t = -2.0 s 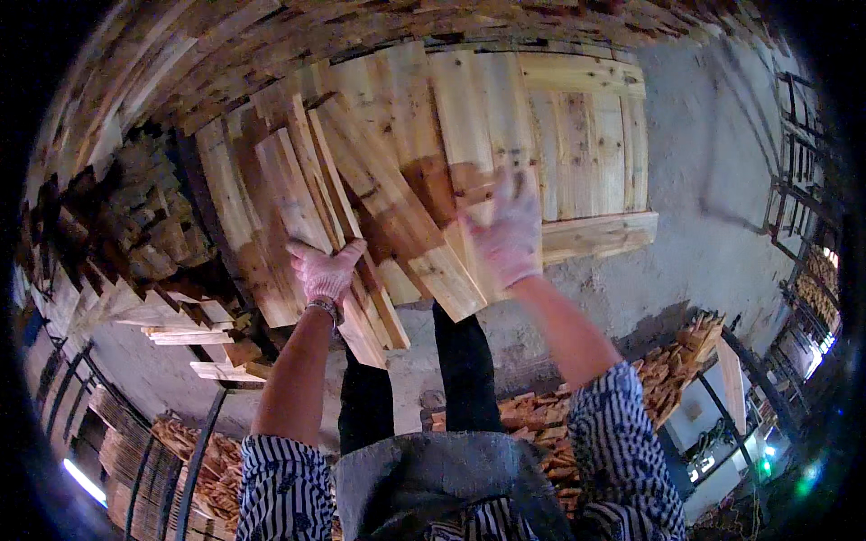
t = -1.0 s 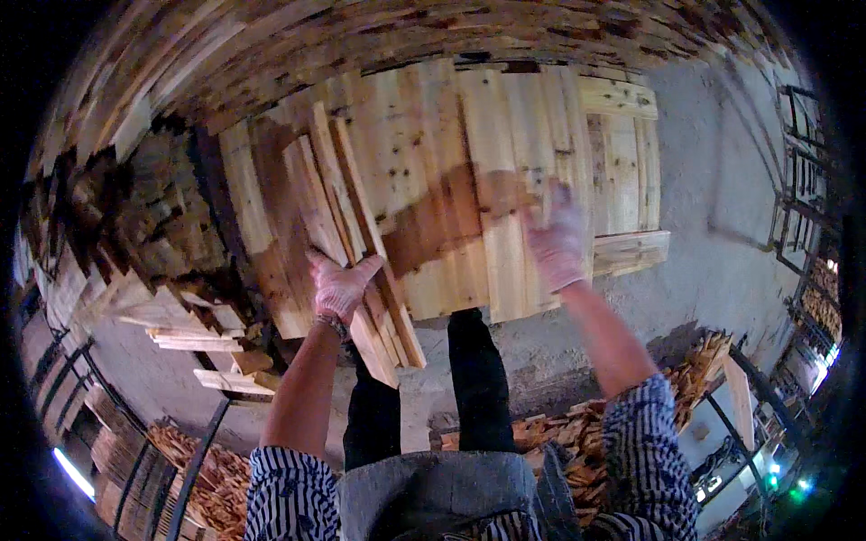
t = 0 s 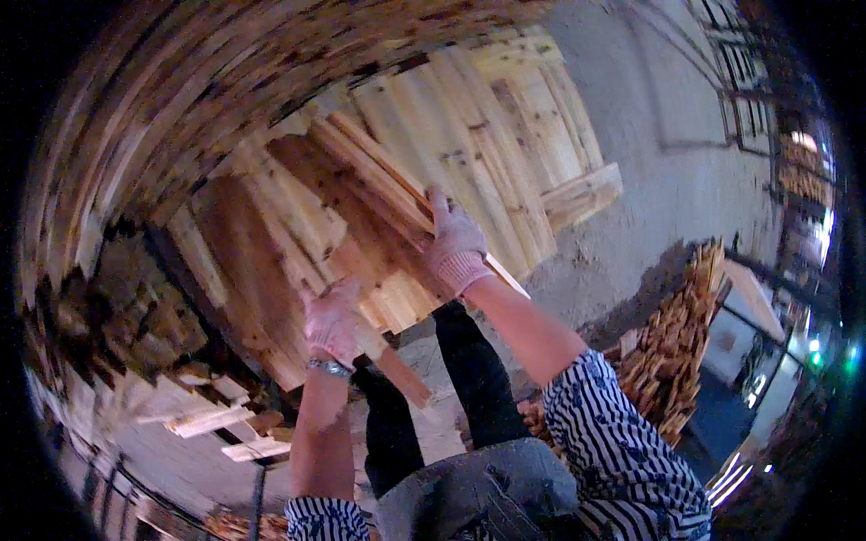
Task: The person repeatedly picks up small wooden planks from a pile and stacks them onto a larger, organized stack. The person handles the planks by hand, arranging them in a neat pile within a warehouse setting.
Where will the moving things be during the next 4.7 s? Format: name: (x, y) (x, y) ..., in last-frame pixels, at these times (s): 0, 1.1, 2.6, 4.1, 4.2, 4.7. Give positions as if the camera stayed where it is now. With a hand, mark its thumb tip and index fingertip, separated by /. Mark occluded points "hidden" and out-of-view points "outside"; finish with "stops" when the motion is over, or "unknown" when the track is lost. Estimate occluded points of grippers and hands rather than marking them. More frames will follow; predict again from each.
bunch of thin wooden planks: (413, 203) (509, 129) (589, 128) (548, 125) stops
light wooden plank: (314, 270) (291, 289) (336, 218) (294, 258) stops
short pale wooden plank: hidden hidden hidden (545, 313) (518, 274) (514, 278)
left hand: (356, 280)/(333, 282) (323, 285)/(283, 298) (378, 244)/(325, 221) (359, 403)/(345, 375) (355, 413)/(340, 390) (406, 401)/(385, 376)
right hand: (420, 241)/(438, 191) (521, 163)/(530, 127) (591, 166)/(598, 135) (551, 277)/(535, 279) (537, 247)/(515, 249) (537, 250)/(520, 252)

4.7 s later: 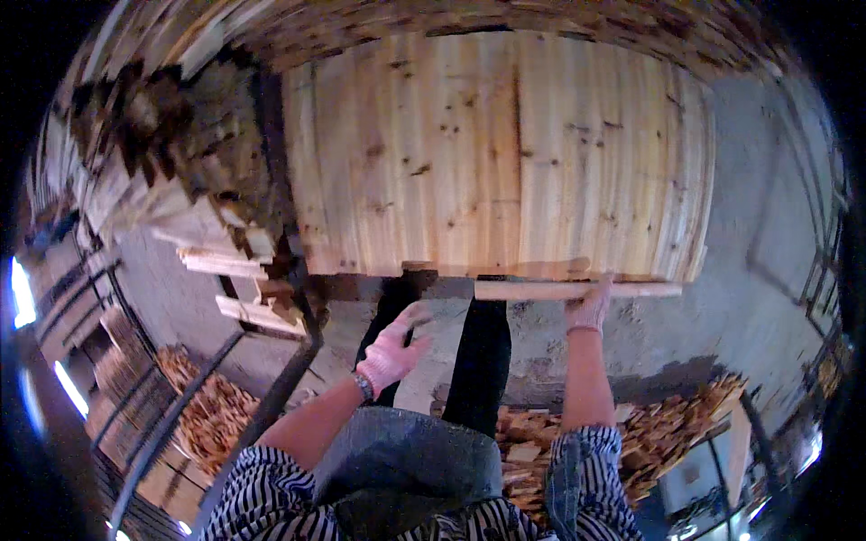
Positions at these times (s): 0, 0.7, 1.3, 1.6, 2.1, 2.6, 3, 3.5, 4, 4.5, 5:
short pale wooden plank: (579, 289) (413, 322) (423, 312) (435, 355) (410, 317) (433, 311) (602, 256) (625, 214) (622, 217) (636, 202) (653, 115)
long pinkish wooden planks: hidden (279, 300) (279, 300) (279, 300) (286, 296) (265, 382) (327, 234) (426, 178) (390, 94) (400, 72) (392, 77)
knotty yellowish wooden plank: hidden (292, 298) (292, 298) (292, 298) (292, 285) (279, 379) (343, 238) (442, 197) (421, 208) stops
left hand: (427, 343)/(420, 310) (417, 315)/(424, 314) (390, 302)/(413, 301) (390, 390)/(404, 378) (287, 282)/(313, 282) (301, 442)/(316, 424) (340, 389)/(284, 342) (375, 237)/(347, 184) (380, 114)/(388, 60) (368, 92)/(374, 47) (391, 88)/(376, 53)
right hand: (614, 276)/(596, 271) (442, 349)/(443, 315) (430, 326)/(441, 276) (380, 402)/(391, 344) (318, 389)/(348, 322) (365, 380)/(384, 302) (554, 265)/(600, 219) (618, 250)/(645, 209) (619, 263)/(644, 219) (644, 233)/(653, 184) (640, 109)/(617, 79)

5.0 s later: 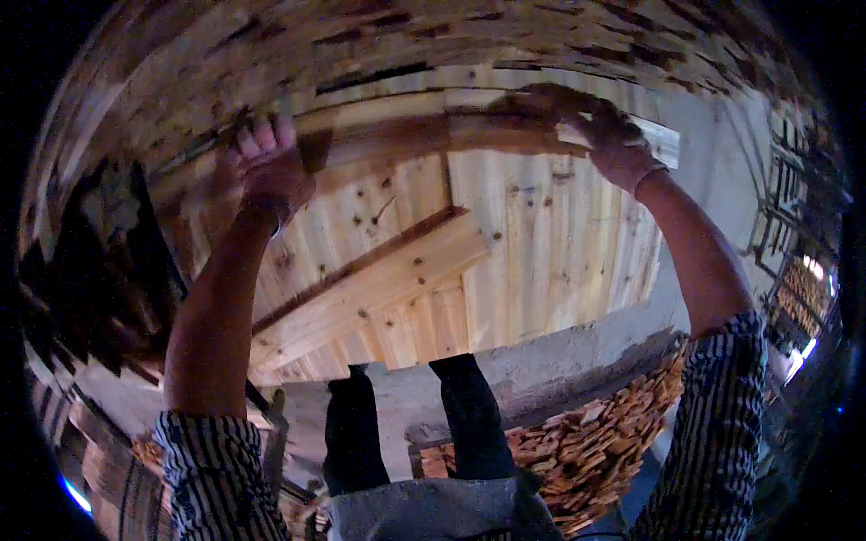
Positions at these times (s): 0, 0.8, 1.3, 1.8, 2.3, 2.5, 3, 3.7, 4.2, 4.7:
short pale wooden plank: (602, 133) (598, 115) stops
long pinkish wooden planks: (304, 135) (261, 156) stops
knotty yellowish wooden plank: (372, 295) (357, 281) (440, 298) (457, 299) (519, 222) (515, 210) (506, 219) (571, 280) (561, 284) (569, 272)
long yellow wooden plank: (224, 405) (224, 405) (239, 384) (245, 485) (353, 363) (354, 339) (358, 337) (356, 333) (334, 335) (346, 319)
left hand: (305, 151)/(281, 108) (305, 434)/(289, 416) (222, 382)/(241, 373) (310, 514)/(292, 493) (317, 388)/(299, 360) (333, 351)/(326, 323) (310, 352)/(311, 327) (305, 353)/(306, 327) (337, 362)/(323, 336) (236, 408)/(243, 411)
right hand: (595, 140)/(570, 107) (398, 297)/(347, 261) (459, 372)/(437, 326) (464, 376)/(454, 325) (536, 293)/(551, 241) (529, 289)/(550, 236) (521, 290)/(541, 239) (595, 310)/(590, 276) (472, 363)/(470, 322) (219, 410)/(209, 381)

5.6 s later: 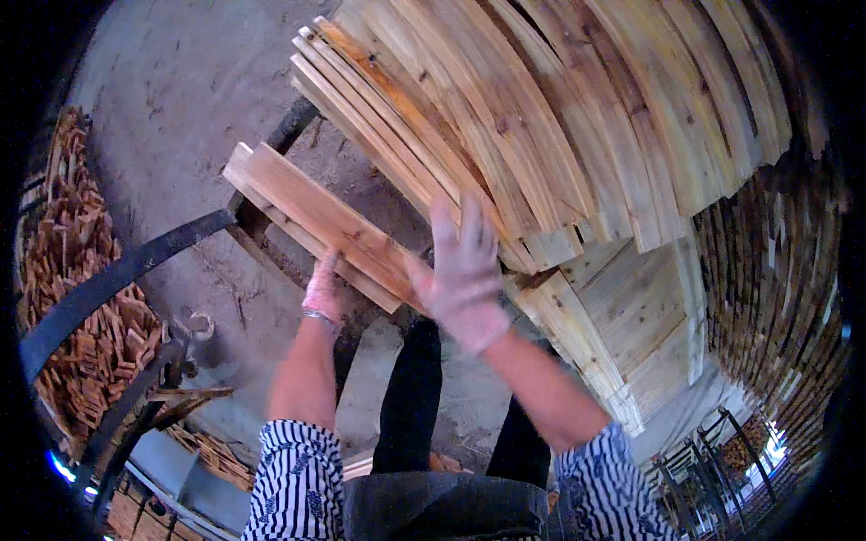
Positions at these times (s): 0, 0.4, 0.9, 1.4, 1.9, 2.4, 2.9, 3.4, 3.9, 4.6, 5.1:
pale plank with dark knot: (304, 237) (316, 230) (321, 251) (480, 437) (670, 335) (669, 302) (675, 308) (660, 311) (668, 271) stops
reddish-tan wooden plank: (338, 227) (346, 219) (352, 259) (476, 439) (651, 360) (656, 328) (660, 333) (643, 323) (627, 257) (591, 232) (622, 221)
bundle of orange-edged wooden planks: (386, 135) (380, 154) (371, 214) (544, 418) (664, 395) (662, 362) (660, 367) (671, 364) stops
light knotty wooden planks: hidden hidden hidden hidden hidden hidden (670, 369) (663, 341) (661, 323) (650, 311) (663, 303)
left hand: (330, 250)/(338, 243) (356, 238)/(346, 237) (373, 266)/(361, 259) (481, 473)/(457, 458) (619, 374)/(606, 353) (624, 333)/(636, 287) (620, 338)/(643, 291) (598, 344)/(602, 291) (582, 265)/(578, 210) (538, 243)/(530, 198) (568, 223)/(553, 190)
right hand: (418, 257)/(445, 202) (401, 226)/(415, 162) (400, 294)/(434, 220) (539, 490)/(554, 427) (645, 426)/(651, 403) (633, 380)/(656, 378) (636, 375)/(661, 374) (618, 347)/(643, 346) (612, 332)/(640, 327) (605, 327)/(628, 321) (621, 313)/(642, 310)

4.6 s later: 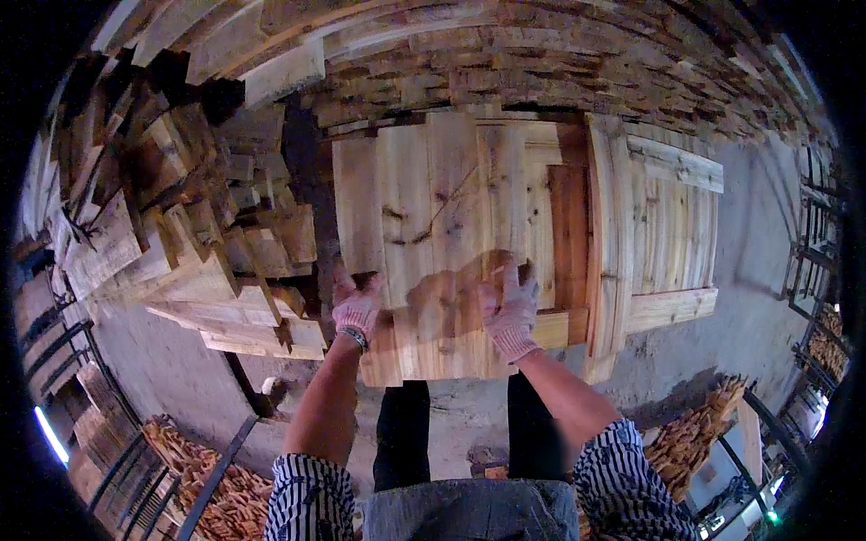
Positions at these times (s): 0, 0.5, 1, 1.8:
reddish-tan wooden plank: (363, 257) (345, 239) (337, 224) (337, 224)
bundle of orange-edged wooden planks: (609, 243) (609, 243) (608, 243) (583, 222)
light knotty wooden planks: (484, 243) (467, 232) (477, 228) (477, 228)
left hand: (377, 286)/(343, 266) (362, 260)/(338, 249) (386, 276)/(366, 265) (410, 289)/(367, 281)
right hand: (486, 290)/(513, 252) (466, 275)/(499, 236) (589, 271)/(636, 235) (568, 275)/(599, 240)

